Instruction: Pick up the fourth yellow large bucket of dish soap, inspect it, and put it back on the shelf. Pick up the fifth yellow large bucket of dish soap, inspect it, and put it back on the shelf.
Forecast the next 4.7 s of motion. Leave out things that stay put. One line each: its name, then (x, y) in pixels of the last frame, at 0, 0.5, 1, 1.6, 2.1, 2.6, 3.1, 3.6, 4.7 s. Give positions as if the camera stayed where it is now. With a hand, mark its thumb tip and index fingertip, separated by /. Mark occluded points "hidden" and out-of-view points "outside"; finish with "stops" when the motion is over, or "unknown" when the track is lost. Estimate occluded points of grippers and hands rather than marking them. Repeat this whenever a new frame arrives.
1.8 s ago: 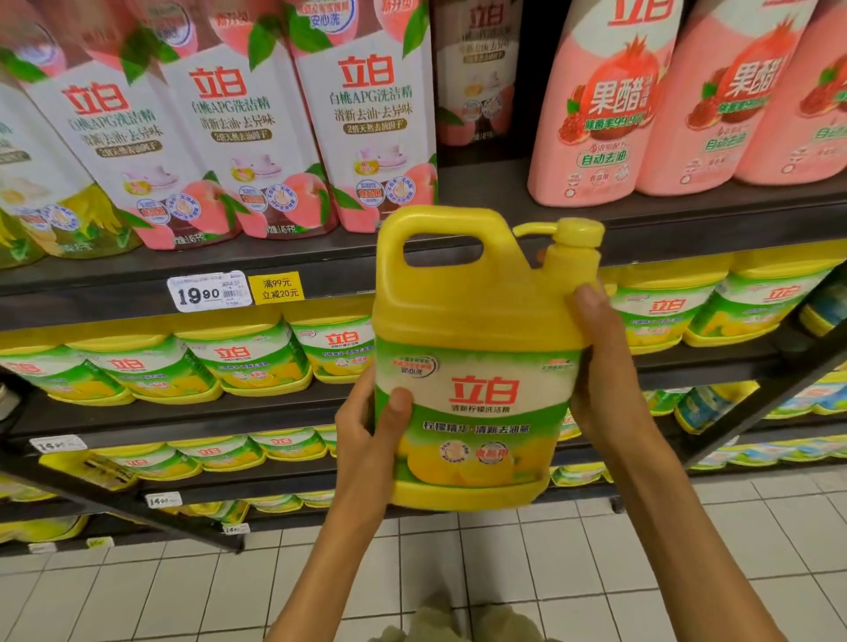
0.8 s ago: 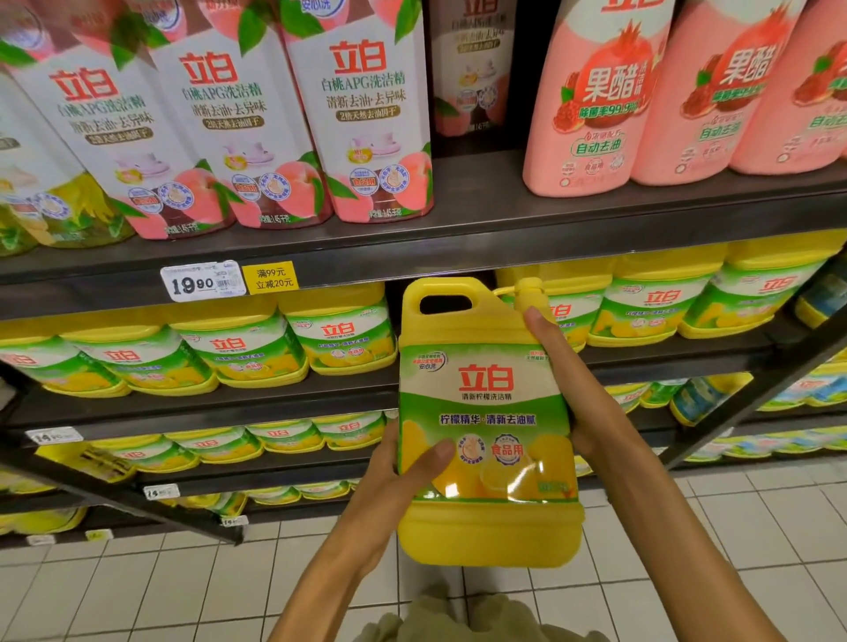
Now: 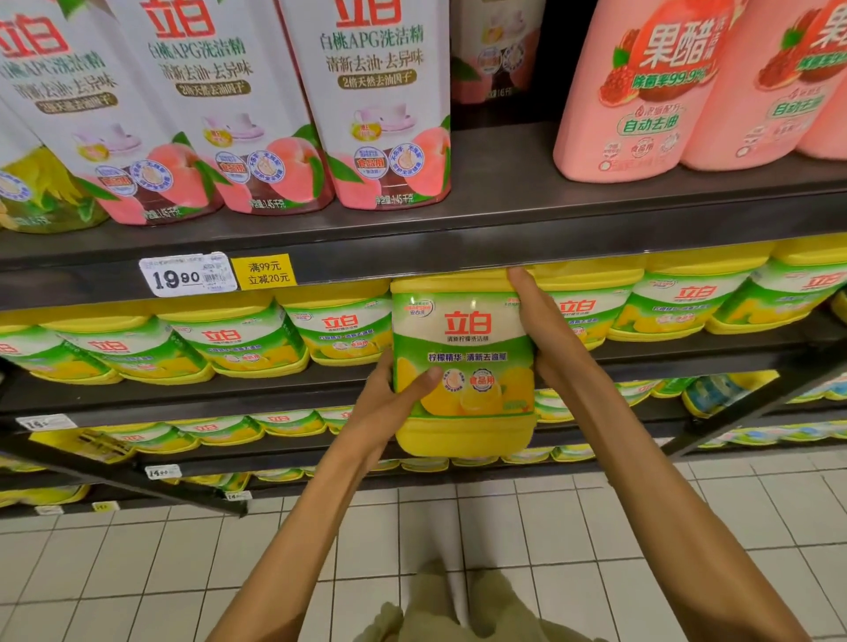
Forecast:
large yellow dish soap jug: (463, 357) (447, 329) (449, 316) (455, 315) (456, 314) (427, 316) stops
large yellow dish soap jug: (340, 324) (340, 324) (340, 324) (340, 324) (340, 324) (336, 324) (334, 327) (325, 364) (333, 435)
left hand: (444, 371)/(422, 340) (436, 365)/(415, 325) (438, 361)/(416, 326) (436, 349)/(409, 336) (438, 339)/(411, 334) (330, 351)/(296, 331) (317, 339)/(296, 320) (307, 386)/(283, 354) (270, 391)/(317, 404)
right hand: (504, 266)/(496, 281) (485, 273)/(491, 292) (488, 292)/(495, 307) (478, 309)/(514, 274) (484, 294)/(517, 262) (350, 298)/(387, 298) (343, 277)/(370, 257) (311, 316)/(347, 313) (374, 340)/(366, 348)

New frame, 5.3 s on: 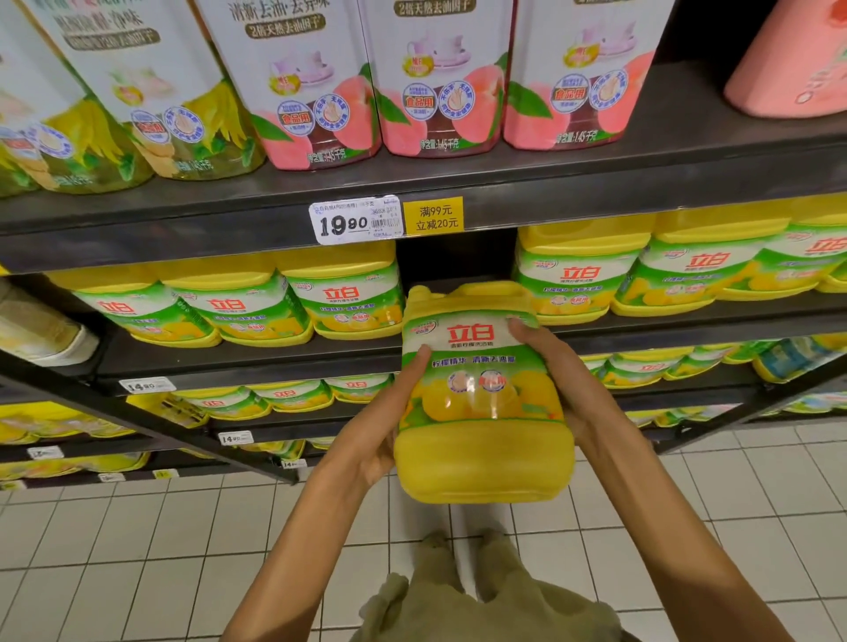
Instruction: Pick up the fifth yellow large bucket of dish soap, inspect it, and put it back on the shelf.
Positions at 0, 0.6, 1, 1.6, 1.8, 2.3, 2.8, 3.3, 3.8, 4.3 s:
large yellow dish soap jug: (479, 390) (494, 386) (465, 388) (482, 383) (470, 389) (491, 364) (498, 361) (497, 416) (477, 400) (485, 387)
left hand: (431, 353)/(460, 365) (450, 359)/(467, 370) (442, 353)/(485, 354) (424, 366)/(466, 376) (435, 368)/(430, 372) (461, 431)/(432, 357) (476, 431)/(443, 349) (461, 374)/(477, 381) (487, 369)/(455, 366) (504, 403)/(471, 352)
right hand: (506, 326)/(489, 321) (539, 331)/(488, 336) (482, 322)/(488, 326) (529, 340)/(494, 346) (508, 331)/(479, 329) (534, 406)/(504, 344) (554, 381)/(518, 324) (525, 340)/(493, 351) (523, 323)/(477, 343) (534, 323)/(489, 333)

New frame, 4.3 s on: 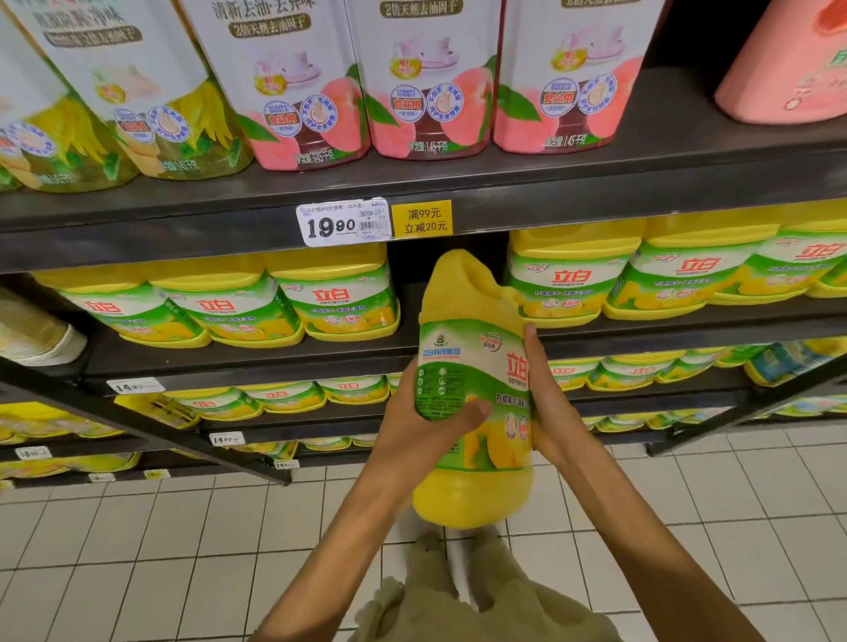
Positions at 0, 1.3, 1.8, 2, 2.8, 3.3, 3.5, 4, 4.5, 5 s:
large yellow dish soap jug: (474, 390) (484, 399) (475, 402) (472, 392) (457, 358) (452, 309) (453, 298) (454, 293) (452, 288) (448, 283)
left hand: (491, 407)/(459, 355) (433, 382)/(455, 391) (453, 409)/(448, 385) (463, 427)/(437, 363) (449, 425)/(418, 346) (444, 362)/(412, 299) (446, 348)/(412, 296) (441, 334)/(410, 309) (443, 308)/(420, 306) (333, 323)/(303, 312)
right hand: (524, 326)/(479, 336) (524, 316)/(490, 318) (518, 310)/(485, 318) (515, 314)/(495, 310) (486, 330)/(500, 276) (476, 288)/(496, 246) (474, 286)/(495, 254) (460, 285)/(510, 252) (466, 279)/(503, 263) (408, 288)/(428, 254)

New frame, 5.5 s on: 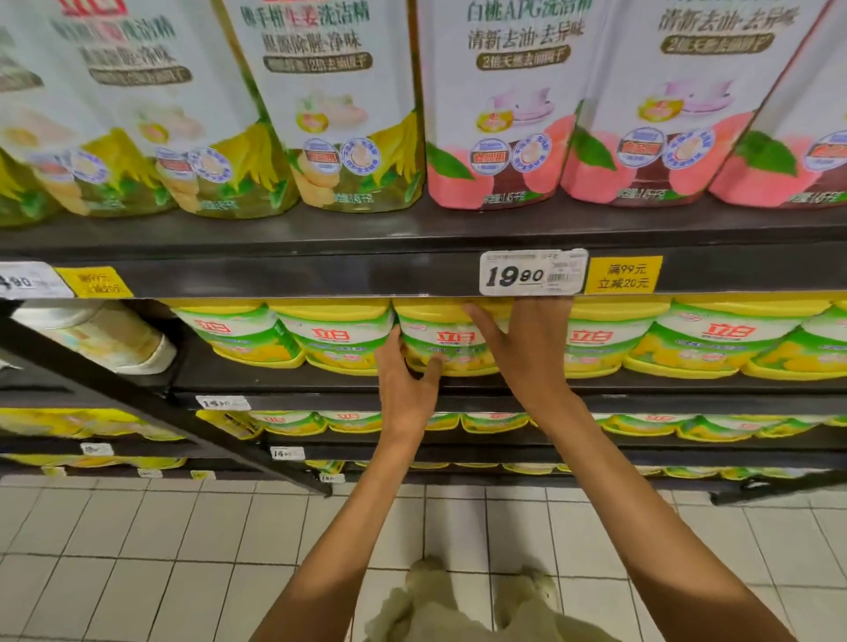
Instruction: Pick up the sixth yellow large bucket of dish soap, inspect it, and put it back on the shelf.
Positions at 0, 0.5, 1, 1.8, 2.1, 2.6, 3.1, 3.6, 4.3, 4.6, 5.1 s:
large yellow dish soap jug: (453, 336) (463, 356) (437, 422) (464, 466) (463, 454) (456, 451) (449, 449) (459, 468) (469, 459) (475, 458) (470, 449)
left hand: (442, 354)/(406, 324) (448, 390)/(405, 342) (416, 419)/(408, 389) (415, 434)/(449, 434) (399, 426)/(442, 423) (400, 414)/(427, 403) (421, 411)/(472, 431) (417, 435)/(451, 443) (430, 508)/(418, 411) (432, 514)/(412, 418) (433, 446)/(428, 418)
right hand: (468, 303)/(505, 268) (478, 355)/(500, 317) (502, 326)/(493, 352) (508, 378)/(483, 393) (506, 362)/(490, 360) (511, 375)/(465, 385) (485, 369)/(459, 374) (513, 394)/(473, 394) (494, 516)/(483, 431) (506, 527)/(497, 424) (540, 374)/(506, 360)

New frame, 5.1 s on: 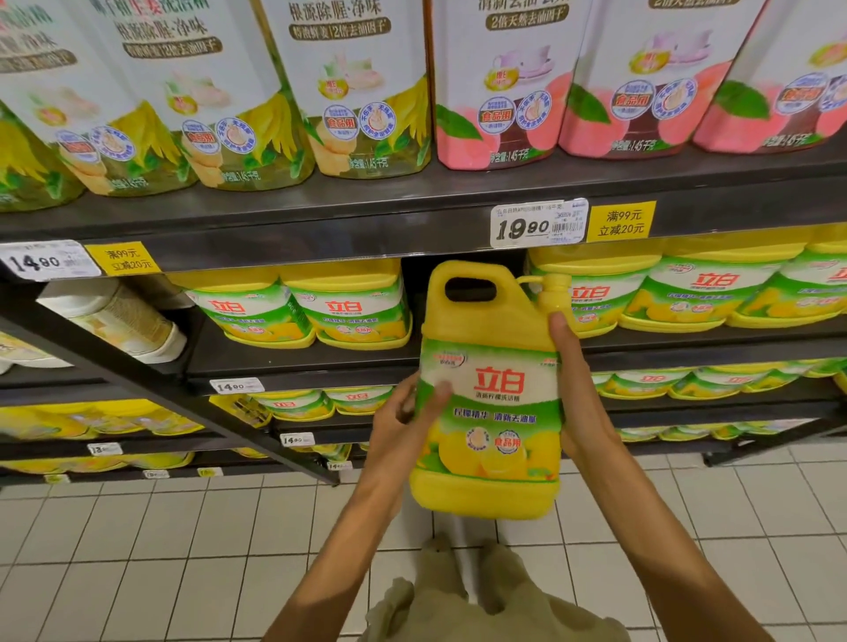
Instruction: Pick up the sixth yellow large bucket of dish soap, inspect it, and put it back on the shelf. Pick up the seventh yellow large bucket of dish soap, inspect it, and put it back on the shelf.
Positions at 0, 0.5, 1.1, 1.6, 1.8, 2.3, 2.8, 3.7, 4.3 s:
large yellow dish soap jug: (490, 392) (488, 390) (469, 318) (466, 308) (465, 302) (466, 302) (470, 297) (435, 299) (435, 299)
large yellow dish soap jug: (349, 304) (349, 304) (349, 304) (349, 304) (349, 304) (349, 304) (349, 304) (337, 307) (318, 333)
left hand: (455, 392)/(445, 374) (452, 408)/(455, 393) (451, 343)/(438, 316) (446, 353)/(434, 320) (450, 348)/(433, 318) (445, 336)/(435, 335) (448, 320)/(423, 322) (348, 329)/(314, 300) (324, 363)/(292, 321)
right hand: (548, 321)/(513, 316) (521, 293)/(497, 309) (526, 262)/(501, 262) (513, 288)/(505, 267) (515, 283)/(509, 266) (500, 323)/(520, 279) (504, 302)/(524, 283) (355, 272)/(381, 286) (331, 285)/(347, 291)

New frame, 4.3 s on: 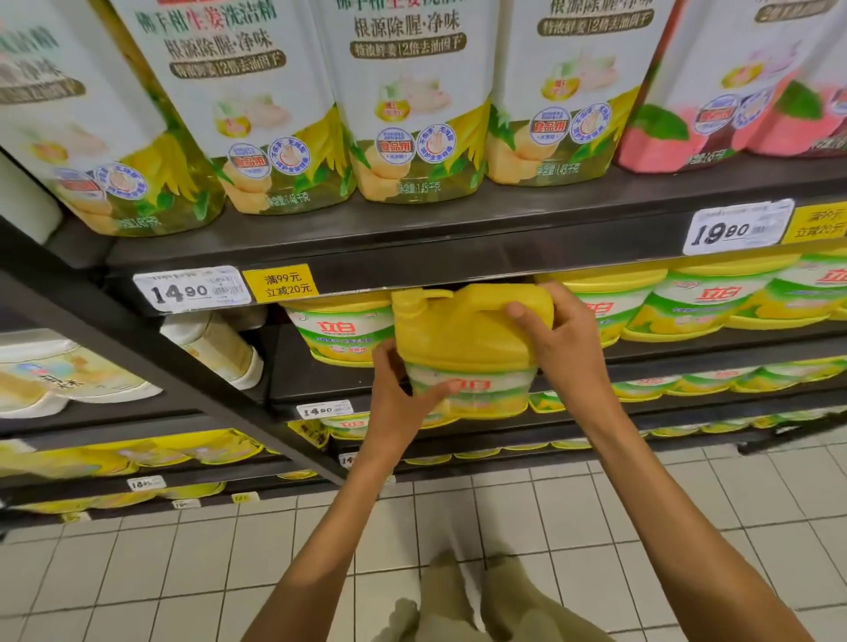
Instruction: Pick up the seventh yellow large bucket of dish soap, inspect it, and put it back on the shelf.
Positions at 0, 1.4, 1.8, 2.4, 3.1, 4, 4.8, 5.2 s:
large yellow dish soap jug: (468, 352) (500, 445) (507, 415) (509, 463) (525, 463) (495, 397) (471, 334) (470, 333)
left hand: (460, 383)/(410, 339) (451, 412)/(476, 423) (451, 400)/(498, 412) (451, 410)/(502, 431) (474, 418)/(511, 426) (473, 455)/(447, 393) (450, 375)/(420, 332) (450, 367)/(427, 350)
right hand: (499, 301)/(515, 306) (513, 381)/(502, 385) (531, 393)/(548, 339) (548, 314)/(528, 334) (537, 348)/(520, 359) (527, 434)/(525, 342) (497, 339)/(512, 295) (498, 351)/(534, 294)

